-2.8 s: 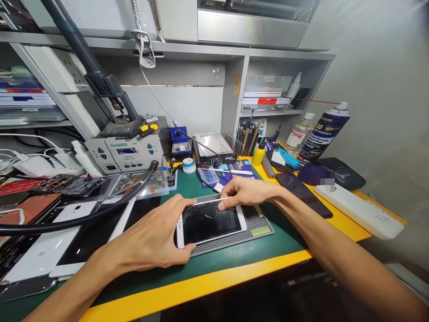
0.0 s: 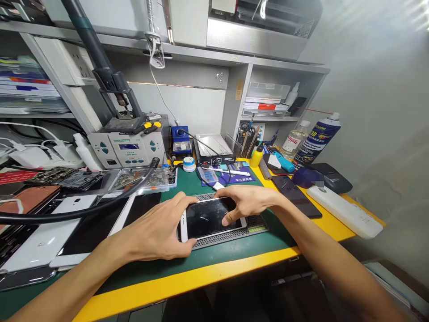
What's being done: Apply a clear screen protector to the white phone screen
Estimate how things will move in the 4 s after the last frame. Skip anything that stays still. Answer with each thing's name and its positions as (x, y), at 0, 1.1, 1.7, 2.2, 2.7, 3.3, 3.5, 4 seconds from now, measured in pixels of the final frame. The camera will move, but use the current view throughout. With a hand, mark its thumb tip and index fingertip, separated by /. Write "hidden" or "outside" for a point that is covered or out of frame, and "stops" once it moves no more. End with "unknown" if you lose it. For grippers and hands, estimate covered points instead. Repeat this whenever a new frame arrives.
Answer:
white smartphone with clear screen film: (212, 217) (212, 217) (212, 217) (214, 217) (211, 215) (212, 209) (207, 184) (195, 189)
left hand: (192, 239)/(199, 204) (191, 236)/(199, 203) (192, 234)/(200, 203) (193, 233)/(200, 201) (194, 232)/(200, 201) (195, 223)/(195, 190) (187, 192)/(184, 171) (183, 181)/(180, 183)
right hand: (225, 227)/(216, 207) (236, 226)/(221, 200) (235, 223)/(229, 207) (232, 203)/(226, 207) (237, 217)/(226, 202) (230, 189)/(239, 195) (230, 175)/(233, 183) (218, 181)/(217, 189)

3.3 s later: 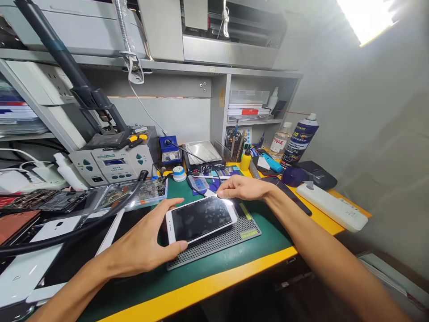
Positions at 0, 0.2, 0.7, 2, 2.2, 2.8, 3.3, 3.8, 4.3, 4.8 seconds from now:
white smartphone with clear screen film: (202, 219) (194, 194) (182, 200) (186, 211) (188, 212) (185, 218) (182, 204) (185, 203) (185, 202) (183, 210)
left hand: (185, 236)/(185, 201) (173, 205)/(171, 183) (170, 193)/(167, 195) (161, 190)/(157, 210) (166, 193)/(162, 208) (157, 187)/(165, 204) (172, 197)/(174, 188) (160, 190)/(173, 195) (148, 184)/(174, 190) (173, 195)/(167, 206)
right hand: (218, 197)/(228, 202) (216, 182)/(221, 190) (205, 191)/(206, 198) (203, 212)/(207, 209) (204, 214)/(209, 210) (205, 216)/(210, 211) (203, 205)/(206, 204) (206, 205)/(208, 203) (206, 202)/(208, 202) (201, 208)/(203, 207)

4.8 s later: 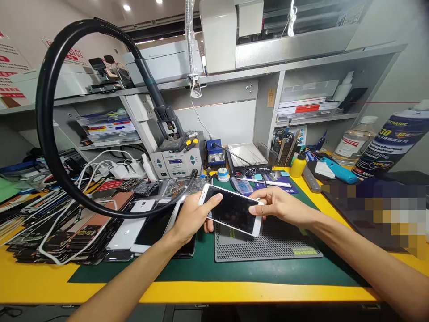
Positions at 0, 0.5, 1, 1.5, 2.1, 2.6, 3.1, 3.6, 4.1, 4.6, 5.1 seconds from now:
white smartphone with clear screen film: (231, 210) (234, 205) (237, 209) (232, 195) (230, 195) (233, 199) (234, 199) (235, 202) (235, 203) (238, 205) (237, 206)
left hand: (223, 195)/(215, 204) (226, 216)/(224, 199) (226, 204)/(228, 209) (222, 198)/(224, 199) (221, 198)/(224, 201) (224, 200)/(228, 203) (226, 199)/(227, 202) (226, 201)/(229, 206) (226, 201)/(226, 208) (229, 204)/(228, 210) (226, 203)/(226, 212)
right hand: (250, 212)/(250, 211) (254, 205)/(254, 204) (255, 197)/(254, 198) (250, 196)/(254, 199) (257, 182)/(255, 197) (253, 191)/(256, 197) (258, 184)/(261, 199) (255, 188)/(261, 198) (260, 182)/(263, 199) (258, 186)/(269, 198) (266, 173)/(263, 197)

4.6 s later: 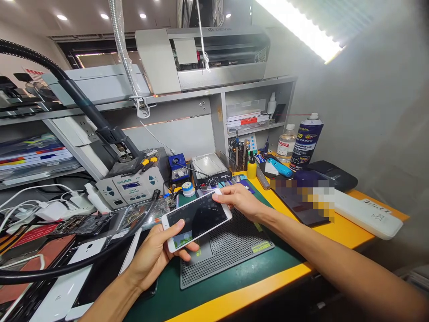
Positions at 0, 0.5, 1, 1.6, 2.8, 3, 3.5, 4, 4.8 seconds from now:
white smartphone with clear screen film: (197, 220) (197, 221) (198, 222) (199, 227) (206, 239) (210, 246) (210, 250) (209, 237) (204, 245)
left hand: (188, 221)/(190, 227) (185, 220)/(187, 230) (188, 221)/(191, 231) (188, 224)/(192, 234) (196, 234)/(201, 244) (201, 239)/(203, 258) (201, 243)/(200, 267) (198, 237)/(195, 245) (189, 225)/(192, 234)
right hand: (212, 197)/(225, 205) (218, 183)/(220, 205) (212, 207)/(222, 209) (211, 216)/(216, 216) (207, 230)/(208, 230) (202, 237)/(209, 237) (199, 225)/(224, 228) (201, 214)/(218, 224) (192, 234)/(193, 226)

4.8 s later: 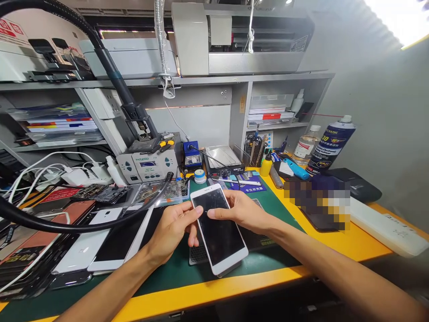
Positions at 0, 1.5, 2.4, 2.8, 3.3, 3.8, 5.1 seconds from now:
white smartphone with clear screen film: (219, 228) (226, 230) (224, 242) (224, 245) (222, 241) (224, 242) (210, 235)
left hand: (205, 207)/(206, 217) (208, 211)/(202, 231) (206, 214)/(202, 232) (207, 212)/(204, 231) (208, 213)/(203, 230) (210, 214)/(201, 233) (201, 206)/(201, 220)
right hand: (210, 216)/(208, 209) (215, 201)/(211, 208) (220, 209)/(211, 194) (223, 193)/(213, 199) (212, 217)/(210, 210) (217, 204)/(224, 211) (213, 223)/(215, 227)

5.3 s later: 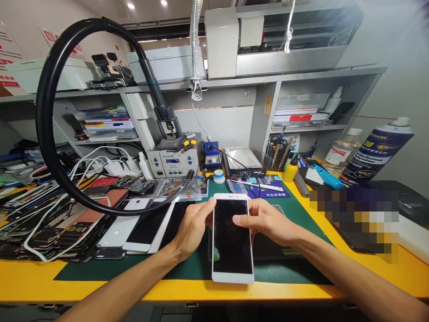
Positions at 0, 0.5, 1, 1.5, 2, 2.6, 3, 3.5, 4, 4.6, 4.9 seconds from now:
white smartphone with clear screen film: (232, 237) (231, 224) (232, 222) (237, 214) (241, 213) (224, 191) (217, 189) (217, 188) (213, 195) (212, 201) (213, 202)
left hand: (217, 199)/(220, 219) (234, 221)/(232, 208) unknown
right hand: (235, 222)/(236, 227) (237, 208)/(235, 213) (238, 206)/(237, 212) (241, 199)/(242, 204) (242, 196)/(242, 201) (244, 194)/(240, 212) (234, 204)/(238, 215) (239, 196)/(239, 215) (239, 202)/(238, 219) (237, 210)/(243, 221) (236, 213)/(244, 223)

